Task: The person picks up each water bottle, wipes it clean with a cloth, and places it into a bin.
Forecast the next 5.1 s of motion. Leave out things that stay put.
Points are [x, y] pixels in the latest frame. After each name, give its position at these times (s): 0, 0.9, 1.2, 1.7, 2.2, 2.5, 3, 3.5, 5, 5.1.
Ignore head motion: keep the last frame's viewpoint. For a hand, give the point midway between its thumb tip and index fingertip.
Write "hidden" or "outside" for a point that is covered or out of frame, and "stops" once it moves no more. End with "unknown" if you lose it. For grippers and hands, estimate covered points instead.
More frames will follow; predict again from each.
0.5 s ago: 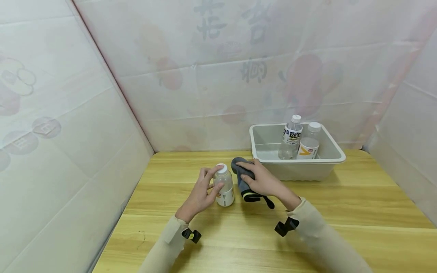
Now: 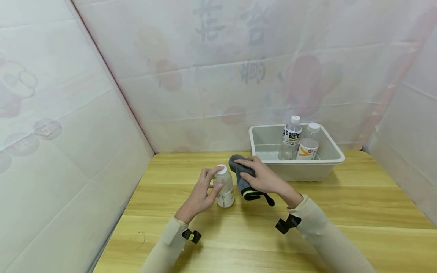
folded gray cloth with black trim: [245, 179] [239, 180] [238, 179] [237, 180] [238, 181] [238, 181] [239, 183] [240, 187] [242, 195] [243, 196]
right hand: [244, 168] [237, 170] [237, 171] [236, 171] [238, 172] [238, 173] [239, 175] [240, 178] [242, 186] [242, 187]

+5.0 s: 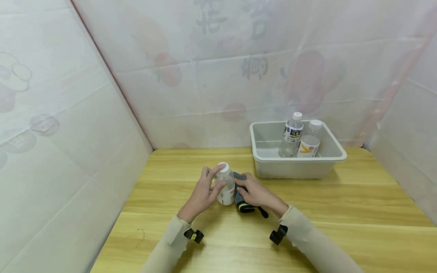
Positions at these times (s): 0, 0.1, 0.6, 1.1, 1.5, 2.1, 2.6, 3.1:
small clear bottle with white and orange label: [225, 185] [226, 184] [225, 185] [225, 184] [224, 185] [220, 184] [211, 169] [221, 154]
left hand: [231, 175] [231, 175] [231, 174] [231, 174] [232, 176] [229, 176] [218, 162] [227, 145]
right hand: [242, 184] [242, 184] [242, 188] [242, 190] [242, 189] [242, 184] [246, 172] [269, 151]

